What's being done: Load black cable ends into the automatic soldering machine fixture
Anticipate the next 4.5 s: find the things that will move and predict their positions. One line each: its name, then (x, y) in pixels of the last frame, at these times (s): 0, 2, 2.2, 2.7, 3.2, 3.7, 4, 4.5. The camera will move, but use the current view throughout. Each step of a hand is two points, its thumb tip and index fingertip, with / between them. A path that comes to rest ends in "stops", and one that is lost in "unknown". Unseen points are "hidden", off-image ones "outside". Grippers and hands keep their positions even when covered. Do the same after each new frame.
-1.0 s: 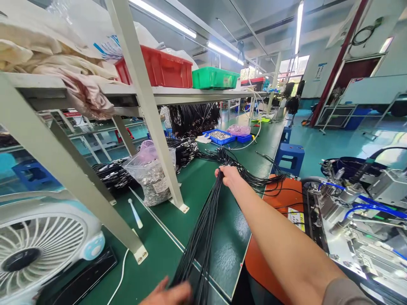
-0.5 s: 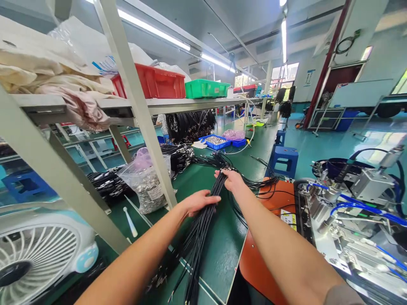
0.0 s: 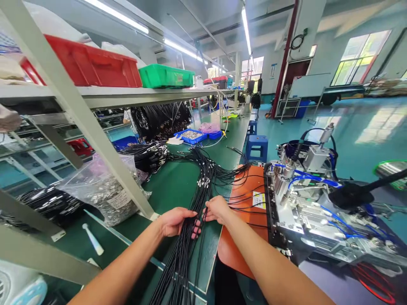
bundle of black cables: (196, 208) (207, 195) (208, 189) (214, 183) stops
black cable: hidden (222, 202) (227, 202) (254, 231) (236, 228) stops
left hand: (200, 214)/(199, 218) (221, 198)/(219, 201) (216, 193)/(213, 196) (248, 229)/(255, 219) (294, 270)/(292, 269) (291, 255)/(292, 262) (288, 253)/(285, 257) (287, 254)/(283, 256)

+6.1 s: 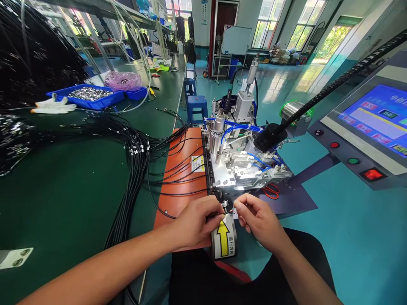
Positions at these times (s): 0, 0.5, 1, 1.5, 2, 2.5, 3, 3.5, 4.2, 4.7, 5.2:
black cable: (167, 215) (168, 207) (171, 203) (172, 202) (172, 202) (170, 204) (165, 207) (163, 210) (162, 212) (160, 213) (190, 221)
left hand: (221, 217)/(222, 221) (216, 208)/(226, 206) (214, 206)/(225, 205) (214, 205)/(224, 204) (215, 204)/(224, 205) (215, 206)/(224, 206) (214, 208)/(225, 206) (214, 208)/(226, 208) (211, 208)/(224, 208) (206, 209)/(209, 216) (196, 197)/(198, 202)
right hand: (236, 202)/(235, 212) (232, 199)/(230, 208) (230, 199)/(228, 208) (230, 198)/(228, 207) (231, 199)/(228, 208) (234, 200)/(230, 208) (230, 203)/(228, 210) (231, 203)/(230, 209) (230, 199)/(230, 206) (231, 199)/(230, 208) (213, 242)/(207, 245)

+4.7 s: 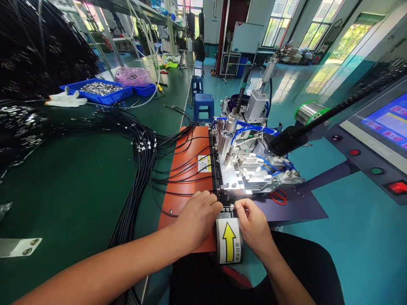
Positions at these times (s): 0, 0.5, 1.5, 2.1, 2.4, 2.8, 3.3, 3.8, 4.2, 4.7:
black cable: (168, 214) (182, 201) stops
black cable: hidden hidden hidden hidden hidden (132, 216) (152, 227) (178, 213) (176, 207) (171, 208)
left hand: (212, 211)/(214, 218) (204, 199)/(205, 205) (122, 184)/(121, 191) (133, 206)/(126, 212) (120, 197)/(120, 205) (137, 215)/(123, 225) (145, 185)/(142, 198) (237, 230)/(246, 222) (237, 218)/(241, 215) (232, 218)/(234, 220)
right hand: (237, 203)/(236, 211) (219, 247)/(213, 250) (210, 259)/(204, 267) (196, 274)/(189, 282) (175, 281)/(167, 288) (157, 292)/(147, 301) outside/(142, 278) (242, 228)/(237, 219) (251, 224)/(249, 214) (250, 229)/(246, 217)

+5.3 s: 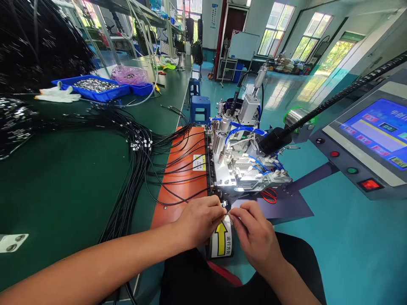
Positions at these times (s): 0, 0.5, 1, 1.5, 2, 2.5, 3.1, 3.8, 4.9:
right hand: (235, 216)/(229, 216) (245, 212)/(239, 204) (240, 223)/(232, 214) (241, 225)/(235, 212) (235, 225)/(229, 209) (238, 224)/(233, 209) (237, 223)/(233, 208) (235, 226)/(230, 209) (240, 207)/(235, 211)

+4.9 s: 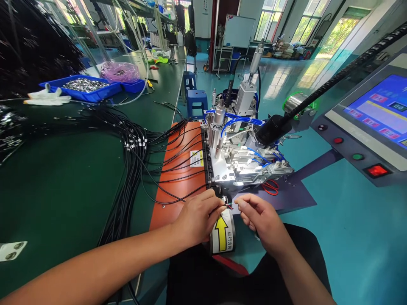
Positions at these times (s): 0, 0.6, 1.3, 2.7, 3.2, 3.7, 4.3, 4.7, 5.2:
left hand: (223, 207)/(224, 211) (222, 209)/(223, 213) (223, 208)/(223, 212) (215, 202)/(222, 202) (212, 203)/(222, 201) (213, 204)/(221, 202) (213, 203)/(221, 202) (216, 205)/(223, 203) (216, 205)/(222, 205)
right hand: (239, 202)/(235, 206) (230, 207)/(229, 211) (225, 200)/(225, 203) (230, 193)/(232, 205) unknown

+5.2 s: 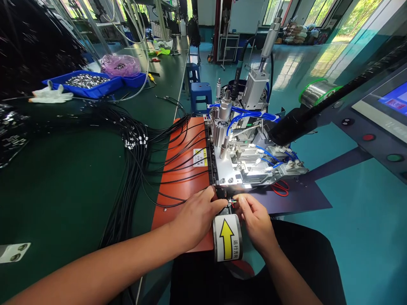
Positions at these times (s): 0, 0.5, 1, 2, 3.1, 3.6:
left hand: (221, 210)/(227, 209) (220, 210)/(227, 208) (214, 211)/(225, 207) (215, 210)/(223, 206) (215, 212)/(223, 207) (207, 210)/(209, 216)
right hand: (239, 198)/(234, 203) (236, 200)/(234, 206) (235, 198)/(233, 208) (236, 203)/(235, 214) (236, 199)/(233, 202) (235, 199)/(235, 206)

